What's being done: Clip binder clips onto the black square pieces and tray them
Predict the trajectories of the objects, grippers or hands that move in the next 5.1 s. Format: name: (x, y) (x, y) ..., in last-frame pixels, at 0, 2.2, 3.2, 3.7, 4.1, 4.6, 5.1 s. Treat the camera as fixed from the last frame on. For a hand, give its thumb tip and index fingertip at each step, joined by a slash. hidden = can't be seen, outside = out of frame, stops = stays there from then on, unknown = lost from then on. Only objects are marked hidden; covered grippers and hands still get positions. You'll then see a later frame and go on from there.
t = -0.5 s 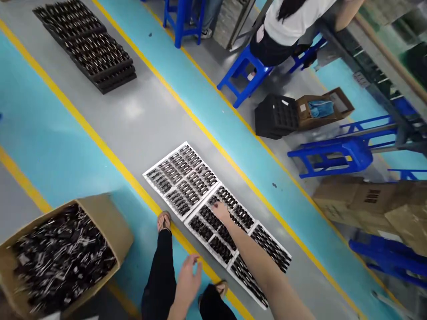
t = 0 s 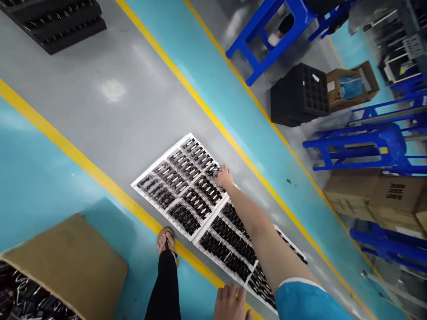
black square piece: hidden (207, 245) (234, 273) (242, 290) (243, 293) (247, 291) (248, 228)
black binder clip: (215, 172) (228, 203) (249, 266) (249, 283) (249, 287) (255, 286) (250, 229)
left hand: (248, 311)/(247, 298) (211, 241)/(208, 237) (248, 276)/(239, 260) (252, 295)/(252, 280) (252, 298)/(254, 282) (251, 295)/(254, 279) (241, 276)/(229, 250)
right hand: (216, 177)/(218, 173) (234, 200)/(227, 202) (247, 247)/(250, 267) (247, 265)/(248, 280) (249, 267)/(249, 281) (250, 262)/(257, 284) (248, 229)/(243, 229)

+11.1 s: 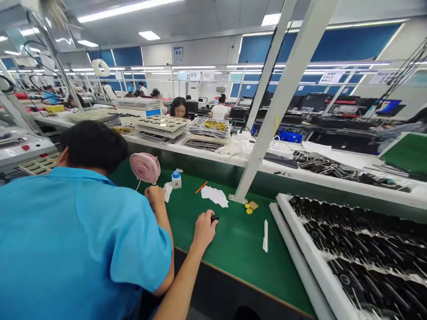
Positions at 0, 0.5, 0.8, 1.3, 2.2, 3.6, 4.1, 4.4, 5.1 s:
black square piece: (213, 218) (212, 225) (210, 224) (213, 226) (218, 235) (216, 234) stops
black binder clip: hidden hidden outside (251, 243) (234, 240) (230, 243) (221, 233) (219, 234) (218, 239)
left hand: (214, 219)/(212, 212) (223, 229)/(220, 226) (225, 230)/(219, 222) (225, 231)/(220, 222) (225, 235)/(222, 228) (228, 233)/(222, 227) (221, 232)/(220, 226) stops
right hand: (199, 213)/(194, 208) outside outside (254, 249)/(250, 248) (238, 238)/(230, 236) unknown

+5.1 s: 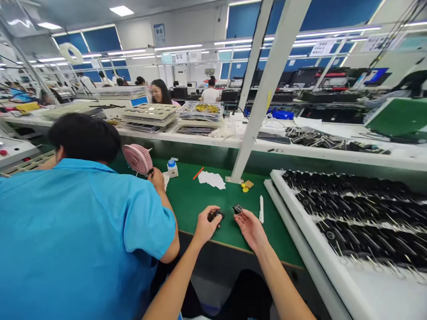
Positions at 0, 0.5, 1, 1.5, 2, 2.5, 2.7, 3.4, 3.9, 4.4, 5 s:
black square piece: (214, 215) (214, 215) (218, 220) (221, 223) (225, 224) (322, 253) outside outside outside stops
black binder clip: (219, 220) (218, 221) (218, 228) (220, 229) (224, 231) (301, 238) outside outside outside stops
black binder clip: (237, 209) (236, 216) (234, 224) (232, 226) (235, 227) (333, 266) outside outside outside stops
left hand: (222, 216)/(220, 211) (224, 216)/(221, 210) (225, 221)/(225, 215) (228, 225)/(229, 222) (229, 226)/(229, 222) (215, 200)/(221, 202) (220, 205)/(222, 204) (222, 207)/(222, 206) stops
right hand: (242, 210)/(243, 213) (242, 218)/(238, 217) (243, 220)/(234, 223) (240, 222)/(232, 225) (238, 222)/(232, 224) (345, 277)/(344, 265) outside outside (304, 255)/(300, 243) (273, 212)/(274, 200) (292, 207)/(293, 197)

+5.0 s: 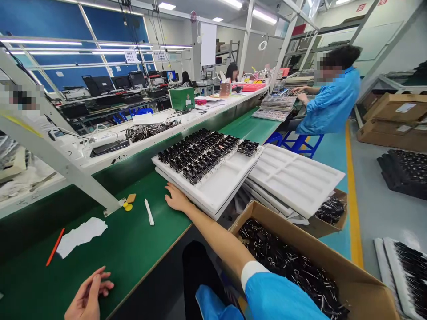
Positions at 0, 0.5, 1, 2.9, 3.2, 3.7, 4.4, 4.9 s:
white pen: (149, 212) (149, 212) (149, 212) (149, 212) (149, 212) (148, 197) (144, 184) (147, 180)
left hand: (102, 272)/(105, 268) (101, 279)/(108, 273) (102, 287)/(113, 280) (125, 275)/(124, 264) (124, 275)/(123, 265) (123, 244)/(123, 239) (132, 209)/(135, 207) (134, 210)/(136, 206)
right hand: (167, 195)/(165, 186) (171, 238)/(167, 225) outside (148, 311)/(170, 315) (144, 231)/(147, 223) (147, 198)/(149, 196) (139, 181)/(146, 189) (141, 179)/(147, 188)

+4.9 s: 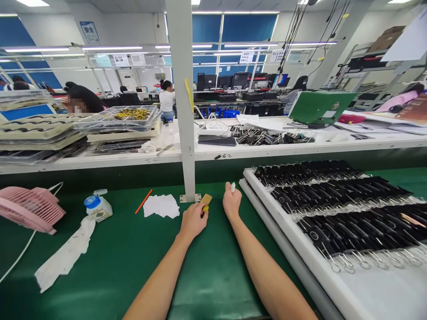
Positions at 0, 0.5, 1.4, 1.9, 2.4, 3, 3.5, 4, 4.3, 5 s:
white pen: (233, 188) (226, 189) (231, 189) (225, 190) (230, 192) (226, 192) (226, 190) (225, 201) (228, 222) (237, 223)
small yellow disc: (206, 209) (207, 211) (209, 215) (211, 214) (211, 210) (209, 215) (209, 214) (195, 205) stops
left hand: (206, 212)/(208, 207) (207, 212)/(208, 209) (216, 218)/(214, 213) (216, 220)/(217, 216) (212, 217)/(216, 213) (213, 216)/(216, 212) (214, 216)/(216, 213) (199, 204)/(201, 203) stops
right hand: (227, 184)/(229, 197) (221, 186)/(225, 197) (222, 189)/(226, 199) (218, 190)/(222, 209) (220, 189)/(222, 202) (221, 185)/(225, 199) (220, 186)/(223, 199) (221, 199)/(226, 210) (234, 204)/(233, 199) (217, 147)/(213, 140)

